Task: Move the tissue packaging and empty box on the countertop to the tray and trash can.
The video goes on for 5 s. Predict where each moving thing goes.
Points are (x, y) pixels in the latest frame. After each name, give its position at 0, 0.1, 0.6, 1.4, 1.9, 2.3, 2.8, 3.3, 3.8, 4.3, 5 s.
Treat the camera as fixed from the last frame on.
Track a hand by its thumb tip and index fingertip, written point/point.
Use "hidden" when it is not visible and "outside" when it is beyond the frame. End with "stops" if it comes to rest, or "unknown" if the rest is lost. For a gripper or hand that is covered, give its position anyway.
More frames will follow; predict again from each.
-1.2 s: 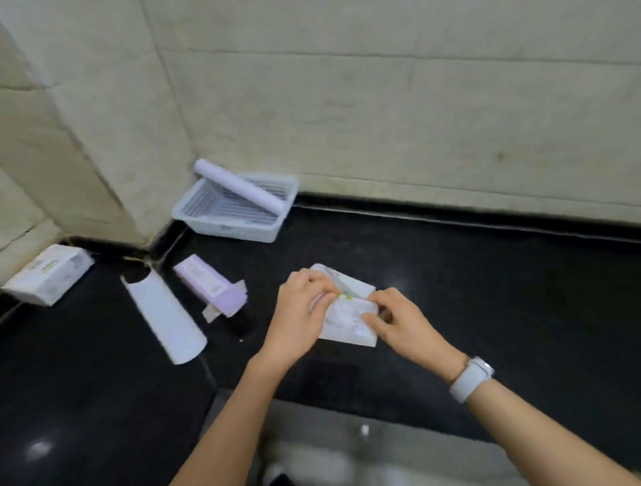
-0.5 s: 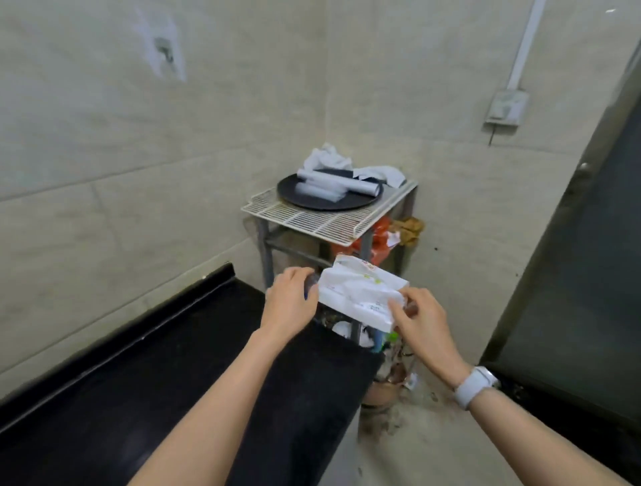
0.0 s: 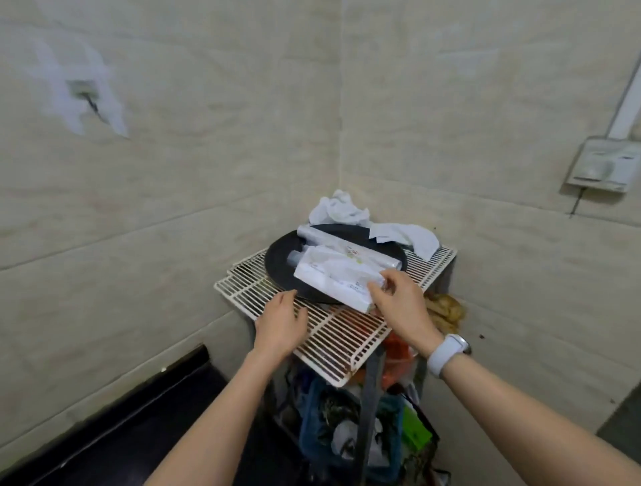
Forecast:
crumpled white tissue pack: (339, 275) (314, 264) (317, 255) hidden hidden hidden hidden hidden hidden hidden hidden
left hand: (303, 308)/(293, 290) (293, 302)/(281, 286) (306, 289)/(281, 276) outside unknown
right hand: (369, 282)/(372, 280) (343, 271)/(346, 276) (322, 267)/(329, 261) outside unknown

